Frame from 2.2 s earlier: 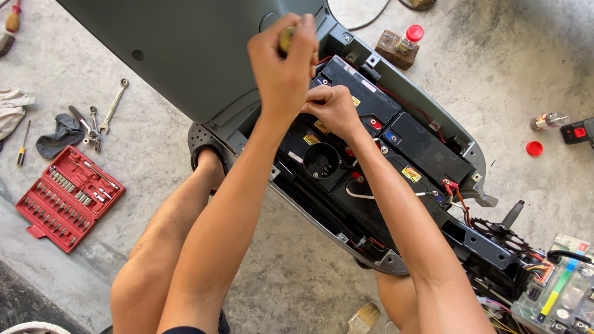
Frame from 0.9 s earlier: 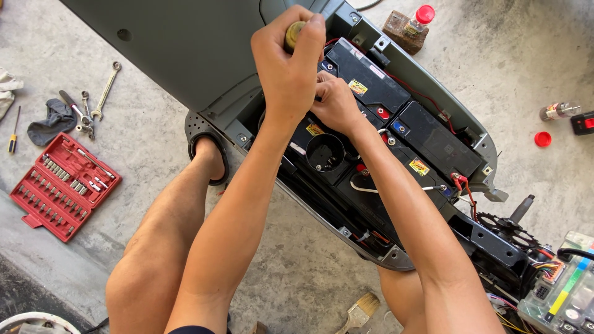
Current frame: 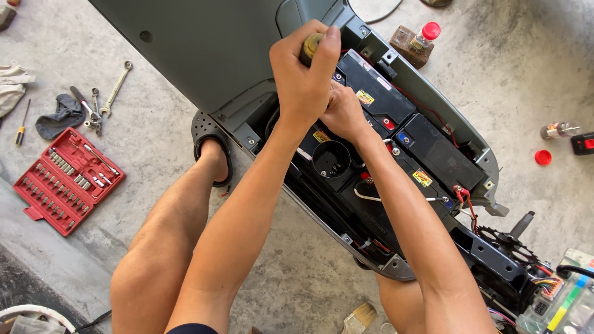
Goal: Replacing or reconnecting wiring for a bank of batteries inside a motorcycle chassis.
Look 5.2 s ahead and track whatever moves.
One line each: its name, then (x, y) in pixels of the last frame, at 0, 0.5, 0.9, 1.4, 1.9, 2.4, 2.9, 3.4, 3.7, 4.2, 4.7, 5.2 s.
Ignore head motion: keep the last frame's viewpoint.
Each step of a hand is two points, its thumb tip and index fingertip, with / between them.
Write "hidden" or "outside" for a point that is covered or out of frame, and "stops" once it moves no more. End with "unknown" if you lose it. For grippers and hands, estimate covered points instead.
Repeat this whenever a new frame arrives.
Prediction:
yellow and black handled screwdriver: (313, 47) (313, 48) (266, 113) (277, 177) (271, 179) (230, 237) (231, 241) (224, 256) (219, 267) (291, 163) (307, 146) (308, 146)
small black cup of bolts: (331, 160) (331, 160) (331, 160) (339, 155) (332, 178) (361, 327) (342, 328) (331, 304) (333, 311) (347, 323) (355, 317) (355, 318)
white jumper wire with red end: hidden hidden (236, 216) (236, 216) (236, 216) (236, 216) (242, 210) (251, 209) (264, 246) (336, 134) (343, 124) (344, 123)
left hand: (331, 31)/(329, 55) (334, 40)/(333, 62) (263, 52)/(277, 70) (293, 168)/(289, 175) (288, 171)/(284, 172) (228, 196)/(234, 189) (239, 209)/(226, 201) (245, 212)/(244, 206) (258, 244)/(257, 237) (332, 113)/(322, 111) (332, 101)/(319, 104) (334, 102)/(323, 105)
right hand: (310, 109)/(310, 103) (310, 110)/(308, 104) (318, 99)/(313, 91) (351, 163)/(350, 154) (361, 186)/(356, 179) outside outside (333, 316)/(356, 324) (337, 324)/(364, 330) outside outside outside

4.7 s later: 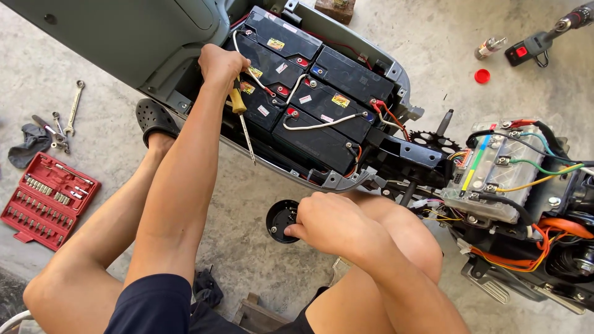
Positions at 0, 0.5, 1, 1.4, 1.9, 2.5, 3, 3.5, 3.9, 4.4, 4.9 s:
yellow and black handled screwdriver: (239, 107) (240, 106) (242, 106) (241, 107) (241, 107) (242, 107) (243, 107) (244, 106) (217, 196) (221, 247) (214, 245)
small black cup of bolts: (284, 221) (283, 221) (283, 220) (284, 221) (284, 221) (283, 222) (283, 222) (284, 220) (277, 211) (252, 222) (238, 217)
left hand: (248, 62)/(238, 66) (249, 61)/(241, 66) (250, 62)/(242, 66) (251, 61)/(242, 66) (252, 61)/(243, 65) (250, 60)/(243, 65) (247, 60)/(242, 67) (247, 58)/(241, 66) (245, 201)/(245, 175) (250, 239)/(229, 206) (242, 233)/(215, 209)
right hand: (288, 234)/(314, 233) (287, 234)/(313, 234) (288, 234)/(313, 234) (288, 234)/(313, 234) (288, 235)/(315, 235) (286, 235)/(314, 237) (287, 234)/(315, 235) (288, 232)/(314, 234) (288, 218)/(297, 218) (265, 222)/(265, 220) (256, 212)/(251, 210)

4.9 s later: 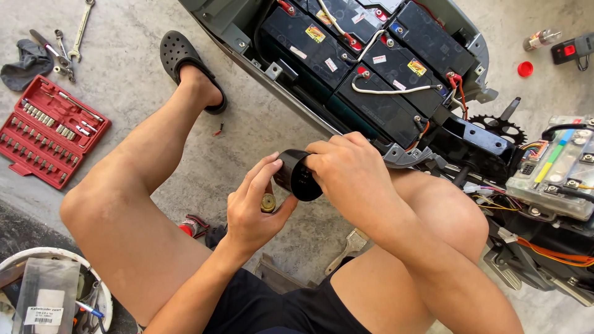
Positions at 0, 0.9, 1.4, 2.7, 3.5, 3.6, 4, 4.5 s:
yellow and black handled screwdriver: (267, 201) (280, 207) (283, 203) (277, 207) (273, 206) (272, 207) stops
left hand: (294, 192)/(277, 162) (306, 195)/(284, 171) (306, 193)/(289, 172) (306, 195)/(287, 174) (306, 194)/(283, 177) (305, 194)/(283, 178) (302, 198)/(281, 182) (305, 201)/(284, 181)
right hand: (320, 172)/(314, 169) (323, 179)/(321, 175) (325, 180)/(325, 175) (320, 177)/(322, 174) (320, 177)/(322, 173) (319, 177)/(322, 174) (319, 182)/(322, 179) (324, 186)/(322, 177)

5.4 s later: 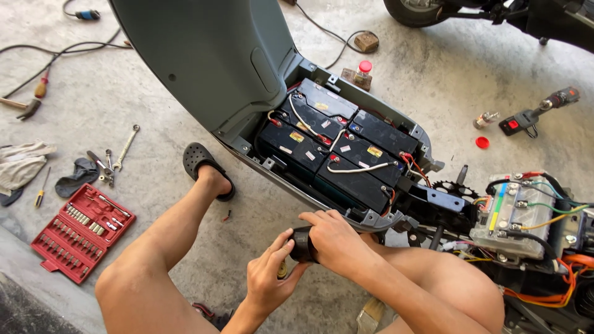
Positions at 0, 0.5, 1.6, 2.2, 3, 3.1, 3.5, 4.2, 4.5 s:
small black cup of bolts: (302, 244) (299, 245) (274, 238) hidden hidden hidden hidden (263, 261) (263, 261)
small silver terminal bolt: hidden hidden (326, 186) (366, 164) (345, 208) (326, 224) (307, 230) (278, 241) (298, 246)
left hand: (310, 263)/(290, 242) (305, 265)/(291, 232) (277, 254)/(263, 233) unknown
right hand: (307, 257)/(309, 236) (304, 249)/(296, 232) (328, 194)/(324, 190) (370, 167)/(369, 160) (349, 213)/(342, 204) (333, 228)/(325, 220) (315, 234)/(305, 226) (331, 222)/(314, 223) (318, 247)/(306, 242)

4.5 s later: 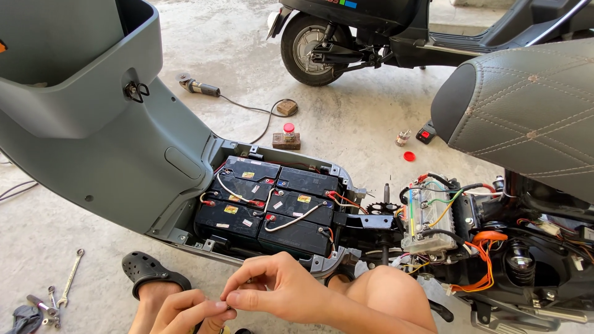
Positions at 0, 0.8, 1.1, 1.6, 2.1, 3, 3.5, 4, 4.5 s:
yellow and black handled screwdriver: (224, 329) (239, 316) (258, 316) (249, 312) (209, 307) (240, 166) (245, 158) stops
small silver terminal bolt: (226, 303) (259, 238) (262, 243) (259, 250) (238, 244) hidden hidden hidden hidden
left hand: (227, 304)/(215, 300) outside (201, 285)/(192, 286) (208, 319)/(195, 324) outside (257, 157)/(254, 160) (261, 151)/(257, 155) stops
right hand: (234, 299)/(227, 297) (266, 231)/(256, 238) (269, 235)/(255, 243) (265, 240)/(253, 248) (243, 239)/(240, 249) (278, 190)/(272, 191) (274, 193)/(270, 190) (276, 192)/(272, 190) (270, 183)/(268, 180)

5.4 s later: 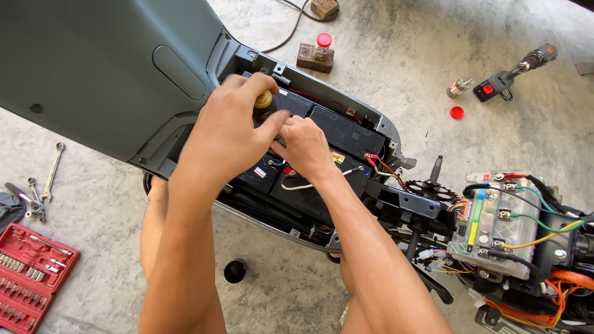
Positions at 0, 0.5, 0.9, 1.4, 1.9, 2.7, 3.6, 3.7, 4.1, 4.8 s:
yellow and black handled screwdriver: (265, 103) (269, 103) (267, 113) (279, 99) (273, 114) (274, 123) (268, 109) (271, 111) (265, 97) (228, 146)
left hand: (284, 114)/(270, 88) (283, 111)/(276, 83) (271, 99)/(270, 78) (305, 105)/(278, 82) (286, 96)/(277, 82) (287, 96)/(278, 81) (269, 90)/(269, 71) (272, 91)/(270, 73) (278, 101)/(271, 73) (206, 73)/(213, 75)
right hand: (269, 144)/(278, 138) (267, 144)/(270, 134) (265, 144)/(271, 135) (272, 140)/(280, 130) (271, 140)/(282, 134) (272, 145)/(277, 137) (271, 148)/(273, 134) (270, 148)/(272, 135) (274, 146)/(279, 133) (289, 128)/(286, 118)

